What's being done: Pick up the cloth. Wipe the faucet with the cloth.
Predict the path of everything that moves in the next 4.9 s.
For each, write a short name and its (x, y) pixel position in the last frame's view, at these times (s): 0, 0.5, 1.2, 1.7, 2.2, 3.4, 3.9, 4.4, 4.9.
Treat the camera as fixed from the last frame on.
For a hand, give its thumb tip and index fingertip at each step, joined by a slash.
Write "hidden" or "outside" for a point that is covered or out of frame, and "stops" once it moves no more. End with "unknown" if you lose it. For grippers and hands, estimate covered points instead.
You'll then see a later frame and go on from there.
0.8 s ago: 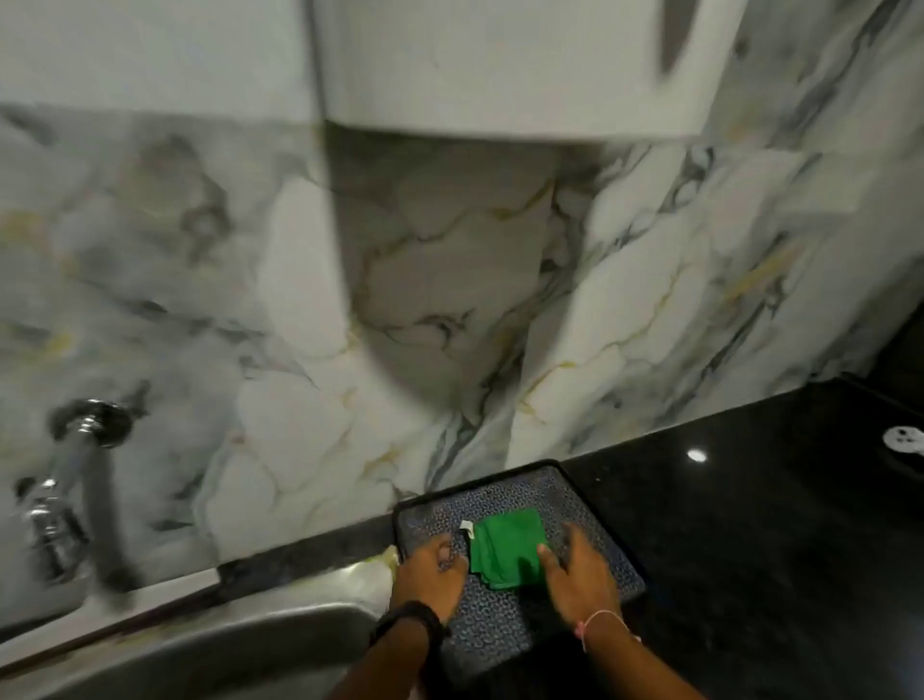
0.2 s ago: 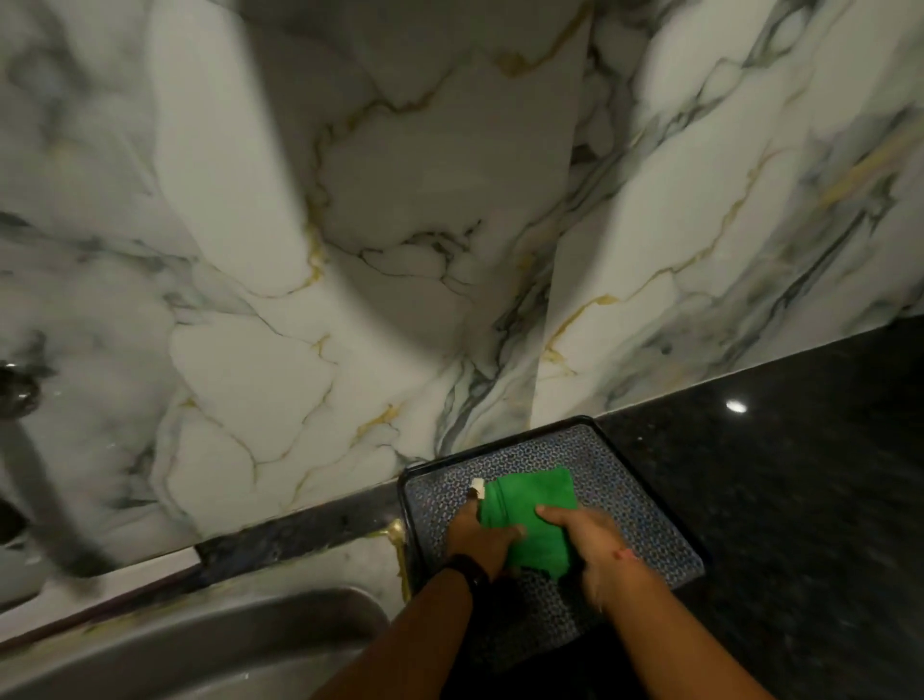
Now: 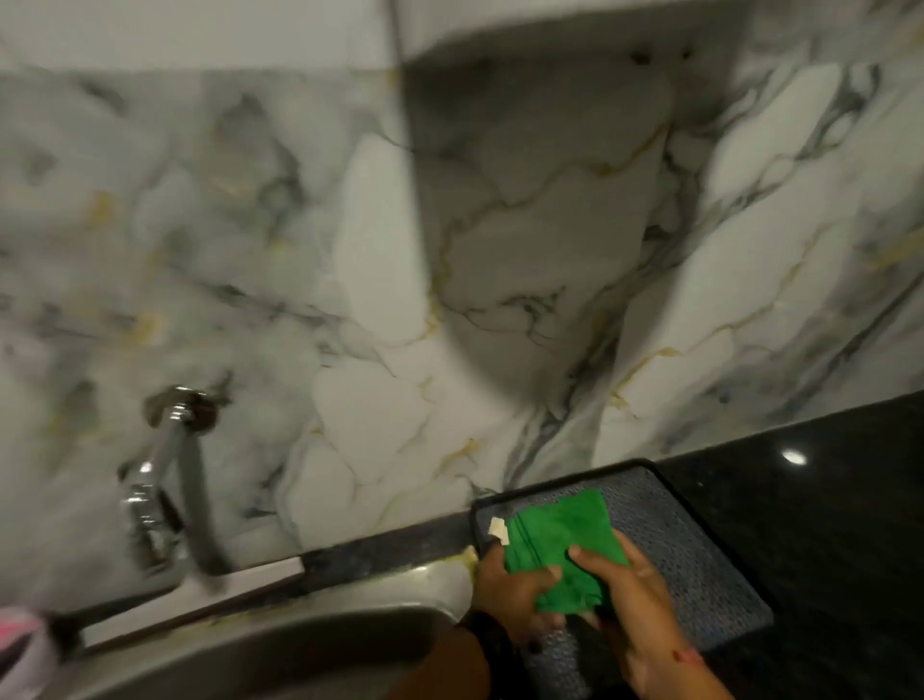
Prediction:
green cloth: (563, 548) (159, 439) (209, 445) (185, 433) (168, 415) (147, 486) (140, 427) (147, 540) (154, 426)
left hand: (559, 581)/(553, 557) (23, 333)/(34, 239) (42, 275)/(31, 176) (37, 273)/(26, 174) (38, 275)/(24, 175) (36, 273)/(23, 176) (35, 273)/(17, 173) (42, 278)/(23, 177) (40, 276)/(24, 176)
right hand: (564, 561)/(571, 533) (194, 477)/(150, 419) (199, 450)/(216, 422) (194, 442)/(188, 412) (93, 449)/(111, 444) (148, 465)/(164, 449) (119, 458)/(122, 425) (152, 531)/(168, 538) (112, 458)/(117, 427)

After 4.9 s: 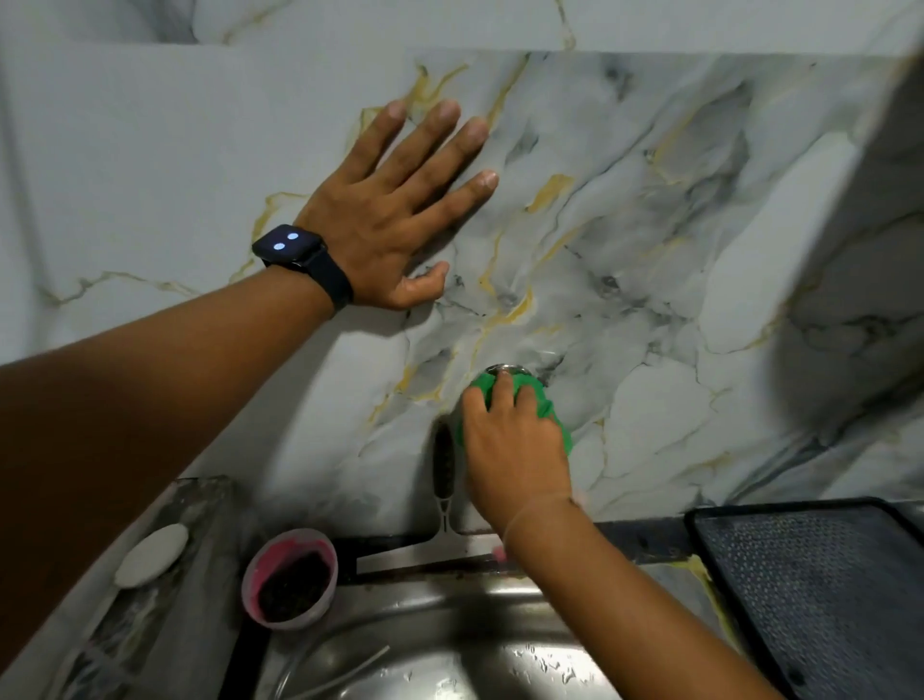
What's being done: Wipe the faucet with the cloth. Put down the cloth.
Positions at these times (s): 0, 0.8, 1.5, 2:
green cloth: (517, 404) (521, 512) (740, 581) (902, 623)
left hand: (447, 247)/(489, 152) (439, 274)/(490, 159) (749, 606)/(718, 585) (907, 659)/(889, 633)
right hand: (483, 429)/(479, 398) (532, 486)/(527, 468) (817, 552)/(752, 562) outside

